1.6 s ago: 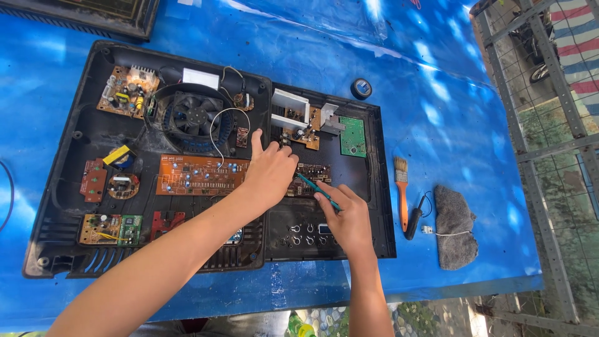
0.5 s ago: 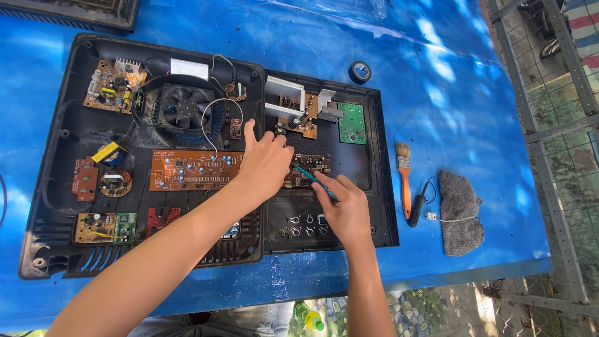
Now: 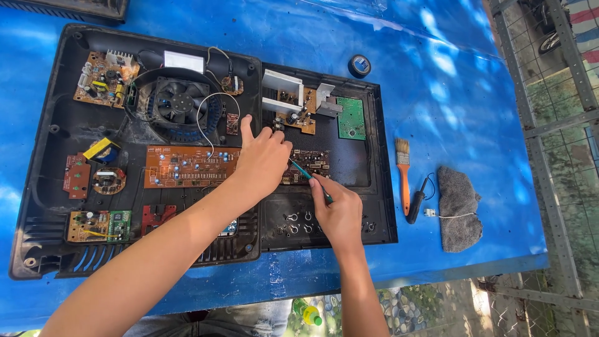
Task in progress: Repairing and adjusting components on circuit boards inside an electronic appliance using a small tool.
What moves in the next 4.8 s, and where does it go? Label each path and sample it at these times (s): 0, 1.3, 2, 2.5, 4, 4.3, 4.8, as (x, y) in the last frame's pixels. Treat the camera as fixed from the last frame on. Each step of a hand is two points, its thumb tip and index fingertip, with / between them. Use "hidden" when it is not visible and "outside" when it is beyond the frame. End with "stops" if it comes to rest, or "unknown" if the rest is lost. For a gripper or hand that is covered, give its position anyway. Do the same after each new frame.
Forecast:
small teal screwdriver: (309, 176) (303, 172) (297, 169) (305, 180) (300, 172) (299, 172) (295, 168)
right hand: (314, 181)/(311, 176) (307, 183)/(308, 173) (305, 178)/(309, 184) (310, 185)/(315, 182) (309, 178)/(306, 172) (310, 179)/(306, 171) (305, 185)/(300, 172)

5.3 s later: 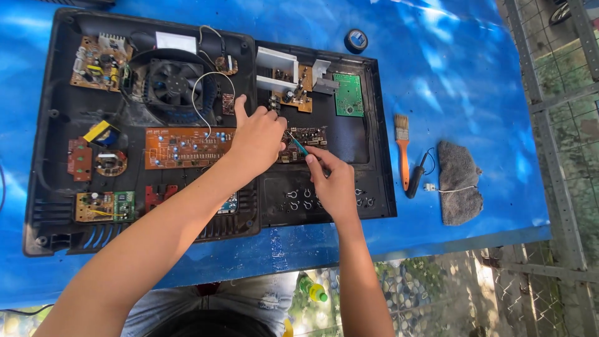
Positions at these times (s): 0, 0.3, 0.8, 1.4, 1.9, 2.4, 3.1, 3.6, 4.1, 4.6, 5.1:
small teal screwdriver: (300, 148) (312, 129) (299, 127) (299, 124) (298, 124) (301, 127) (304, 132) (299, 126) stops
left hand: (283, 143)/(277, 130) (279, 138)/(276, 131) (278, 130)/(281, 126) (279, 132)/(277, 130) (282, 129)/(278, 131) (282, 124)/(281, 131) (283, 118)/(280, 131) (278, 120)/(275, 133) (276, 125)/(271, 133) (279, 123)/(272, 134) (280, 132)/(278, 134)
right hand: (312, 157)/(305, 148) (316, 142)/(312, 128) (292, 138)/(296, 136) (294, 139)/(298, 140) (294, 140)/(297, 139) (298, 142)/(301, 144) (297, 140)/(299, 138) (293, 142)/(295, 138) (294, 141)/(296, 136) (294, 141)/(298, 139) (297, 141)/(300, 141)

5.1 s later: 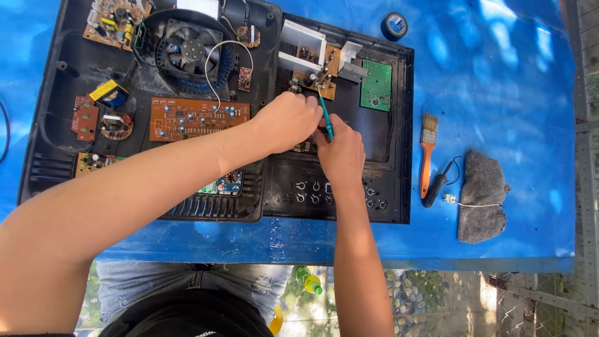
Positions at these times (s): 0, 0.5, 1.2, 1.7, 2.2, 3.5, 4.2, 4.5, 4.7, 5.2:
right hand: (316, 130)/(320, 130) (315, 131)/(318, 129) (317, 134)/(331, 117) (316, 133)/(332, 116) (315, 129)/(320, 130) stops

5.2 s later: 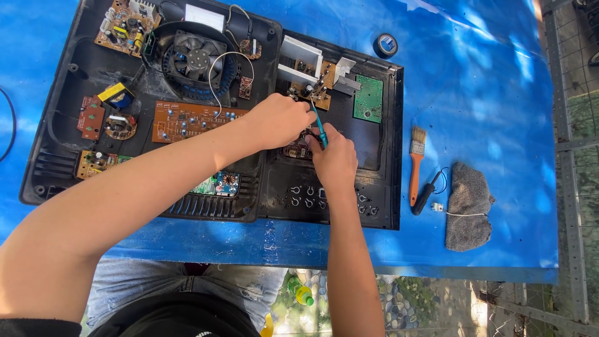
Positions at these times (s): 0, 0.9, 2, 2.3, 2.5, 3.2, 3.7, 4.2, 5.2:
left hand: (297, 126)/(301, 122) (291, 121)/(295, 122) (295, 127)/(295, 128) (296, 124)/(296, 123) (298, 123)/(301, 117) (290, 128)/(289, 133) (292, 128)/(293, 129) (292, 127)/(294, 126) (291, 123)/(298, 119)

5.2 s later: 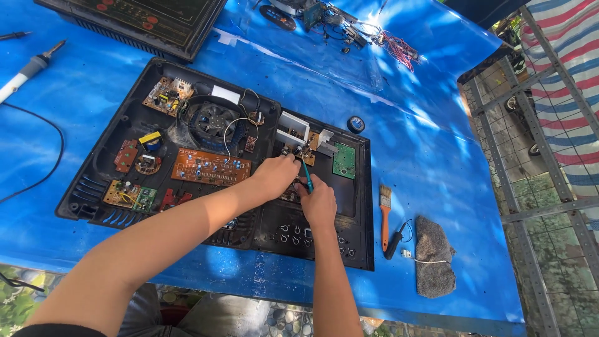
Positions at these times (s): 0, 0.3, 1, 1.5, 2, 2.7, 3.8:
left hand: (285, 172)/(290, 170) (288, 173)/(284, 178) (286, 180)/(279, 185) (282, 179)/(291, 174) (287, 179)/(291, 176) (284, 179)/(285, 182) (288, 177)/(284, 180)

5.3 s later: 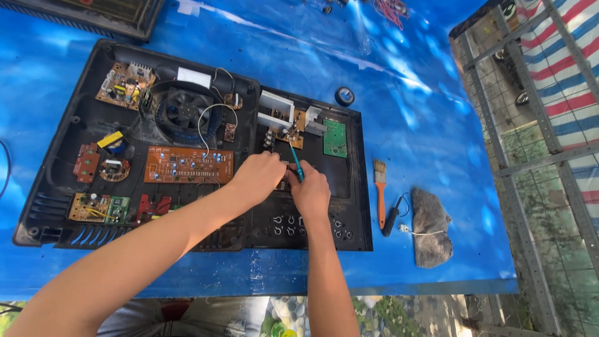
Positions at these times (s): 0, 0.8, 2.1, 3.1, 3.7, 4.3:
left hand: (275, 167)/(270, 178) (278, 159)/(275, 166) (274, 158)/(269, 169) (275, 165)/(270, 168) (277, 168)/(281, 159) (276, 170)/(278, 162)

